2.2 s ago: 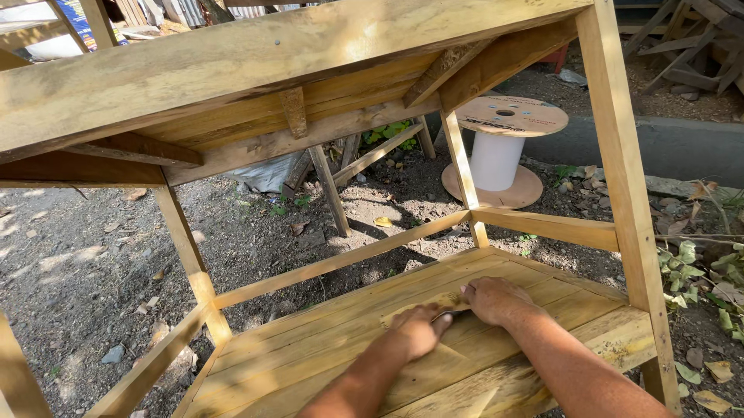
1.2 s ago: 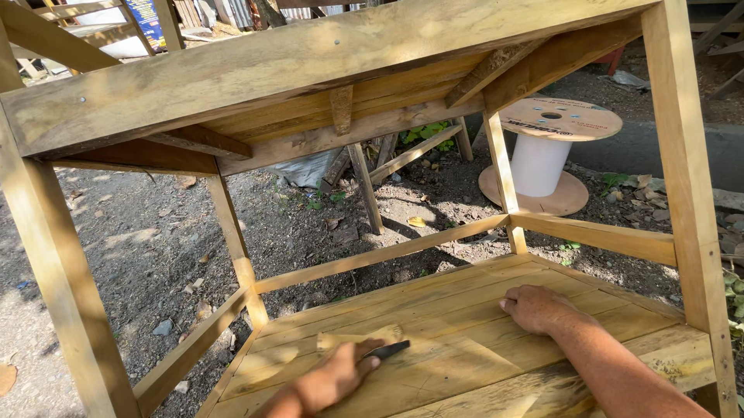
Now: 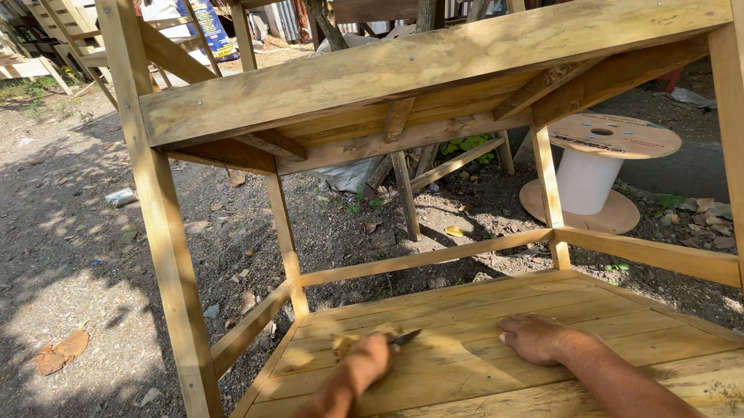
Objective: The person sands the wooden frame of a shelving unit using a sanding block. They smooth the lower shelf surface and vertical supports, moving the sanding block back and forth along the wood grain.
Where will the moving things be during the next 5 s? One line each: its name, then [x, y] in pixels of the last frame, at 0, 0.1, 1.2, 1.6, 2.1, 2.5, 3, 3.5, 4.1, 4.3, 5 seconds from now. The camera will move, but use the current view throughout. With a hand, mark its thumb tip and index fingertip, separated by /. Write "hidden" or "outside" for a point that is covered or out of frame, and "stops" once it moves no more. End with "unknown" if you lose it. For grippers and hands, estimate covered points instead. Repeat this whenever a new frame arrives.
folded tan and black sandpaper: [370, 341] [293, 353] [361, 351] [336, 354] [311, 361] [291, 359] [341, 350] [391, 335] [402, 331] [435, 326] [467, 304]
left hand: [398, 343]/[389, 344] [329, 354]/[319, 356] [381, 360]/[378, 356] [371, 370]/[369, 365] [346, 368]/[345, 369] [321, 364]/[322, 360] [369, 361]/[365, 360] [407, 350]/[404, 348] [433, 340]/[427, 340] [470, 336]/[461, 335] [434, 321]/[432, 313]
right hand: [502, 335]/[502, 323] [503, 335]/[503, 321] [500, 330]/[500, 316] [496, 327]/[498, 314] [495, 326]/[498, 315] [498, 327]/[502, 316] [499, 328]/[502, 317] [499, 327]/[502, 316] [494, 329]/[496, 308] [482, 330]/[478, 305] [497, 300]/[494, 299]

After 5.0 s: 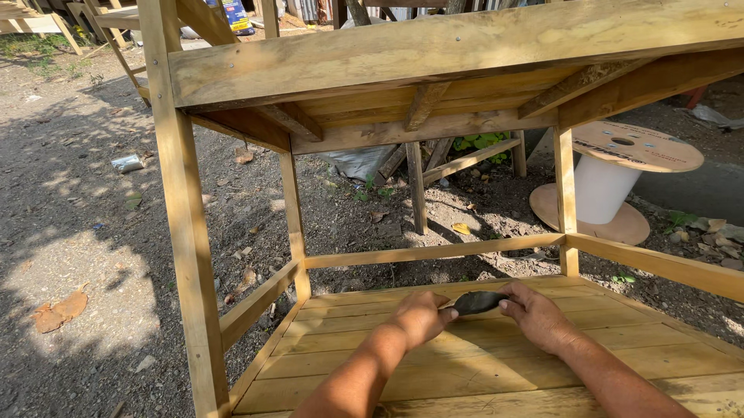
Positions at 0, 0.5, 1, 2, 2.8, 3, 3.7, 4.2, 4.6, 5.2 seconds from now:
folded tan and black sandpaper: [474, 303] [355, 315] [287, 324] [425, 309] [397, 313] [283, 330] [272, 338] [376, 327] [463, 320] [493, 315]
left hand: [440, 317]/[437, 309] [392, 330]/[391, 328] [324, 340]/[327, 334] [441, 319]/[436, 321] [410, 332]/[410, 332] [330, 329]/[326, 329] [328, 340]/[321, 340] [390, 337]/[393, 334] [472, 344]/[472, 338] [514, 335]/[511, 332]
right hand: [504, 301]/[501, 300] [498, 314]/[502, 322] [495, 322]/[504, 330] [518, 329]/[512, 325] [522, 327]/[516, 324] [520, 327]/[515, 324] [518, 327]/[513, 324] [528, 327]/[521, 323] [540, 326]/[531, 325] [657, 337]/[648, 339]

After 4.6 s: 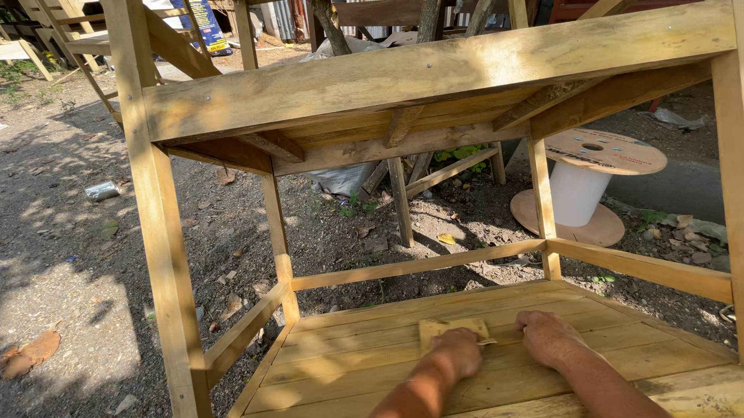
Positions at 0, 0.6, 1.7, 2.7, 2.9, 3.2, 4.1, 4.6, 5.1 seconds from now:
folded tan and black sandpaper: [453, 331] [482, 324] [539, 330] [505, 330] [405, 340] [558, 319] [439, 336] [547, 323] [563, 316]
left hand: [464, 355]/[463, 349] [504, 343]/[501, 339] [535, 337]/[523, 334] [535, 348]/[538, 341] [464, 342]/[451, 346] [588, 340]/[579, 338] [514, 347]/[503, 346] [590, 335]/[580, 334] [595, 334]/[588, 331]
right hand: [528, 332]/[520, 331] [638, 336]/[630, 338] [648, 337]/[645, 336] [637, 311]/[634, 318] [647, 296]/[635, 290] [669, 282]/[651, 257] [674, 214]/[667, 182] [668, 282]/[651, 270] [708, 307]/[681, 273]

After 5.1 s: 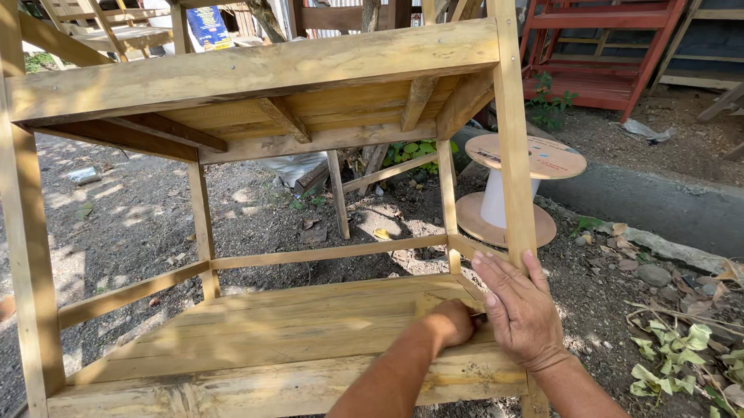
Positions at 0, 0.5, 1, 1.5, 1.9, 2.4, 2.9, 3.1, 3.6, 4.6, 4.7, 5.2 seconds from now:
folded tan and black sandpaper: [444, 305] [458, 302] [435, 306] [336, 313] [366, 313] [412, 312] [375, 314] [396, 313] [394, 314] [224, 338] [287, 324] [189, 341]
left hand: [466, 322]/[466, 320] [491, 321]/[489, 320] [461, 323]/[459, 324] [378, 318]/[375, 320] [398, 314]/[390, 322] [434, 325]/[431, 322] [404, 329]/[401, 329] [417, 328]/[414, 327] [411, 325]/[408, 323] [277, 322]/[276, 327] [324, 322]/[322, 325] [244, 330]/[241, 330]
right hand: [489, 289]/[476, 259] [495, 286]/[482, 258] [491, 284]/[479, 260] [489, 284]/[479, 261] [488, 284]/[478, 261] [487, 283]/[478, 261] [499, 284]/[479, 255] [502, 285]/[480, 255] [500, 286]/[478, 256] [497, 285]/[482, 271] [496, 284]/[483, 272] [503, 285]/[495, 274]

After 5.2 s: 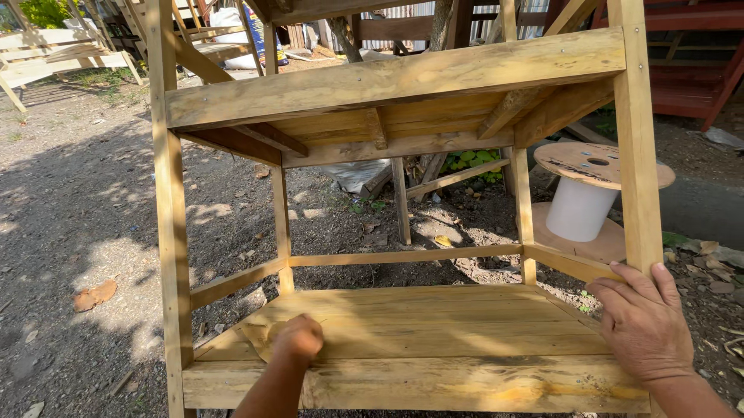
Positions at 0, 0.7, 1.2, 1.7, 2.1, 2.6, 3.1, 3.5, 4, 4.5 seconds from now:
folded tan and black sandpaper: [274, 334] [274, 334] [237, 335] [325, 332] [340, 331] [268, 331] [242, 329] [347, 321] [363, 323] [307, 323]
left hand: [324, 327]/[319, 327] [326, 336]/[321, 340] [288, 333]/[279, 339] [352, 343]/[343, 346] [368, 342]/[358, 345] [312, 333]/[304, 334] [290, 328]/[286, 326] [364, 329]/[364, 327] [388, 330]/[381, 332] [352, 331]/[346, 332]
right hand: [607, 300]/[597, 288] [558, 309]/[556, 298] [489, 342]/[498, 334] [492, 343]/[503, 335] [489, 339]/[500, 330] [484, 337]/[495, 328] [480, 336]/[490, 327] stops

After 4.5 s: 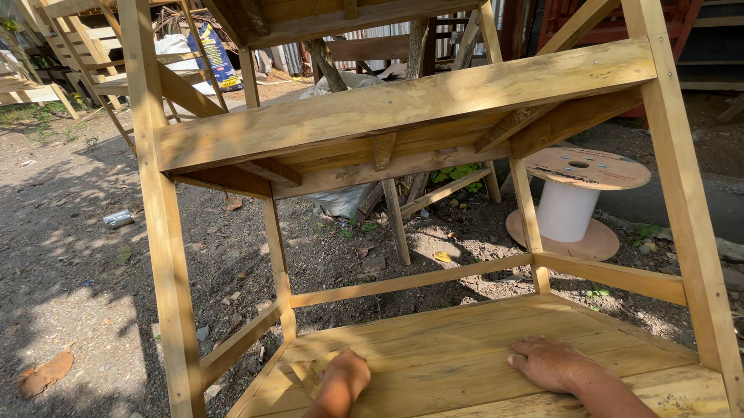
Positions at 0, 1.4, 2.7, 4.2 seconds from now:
folded tan and black sandpaper: [321, 369] [369, 358] [370, 354] [403, 344]
left hand: [373, 371]/[365, 373] [395, 364]/[391, 362] [396, 360]/[393, 358] [434, 355]/[426, 342]
right hand: [512, 358]/[515, 343] [508, 358]/[510, 343] [496, 352]/[496, 342] [496, 353]/[496, 345]

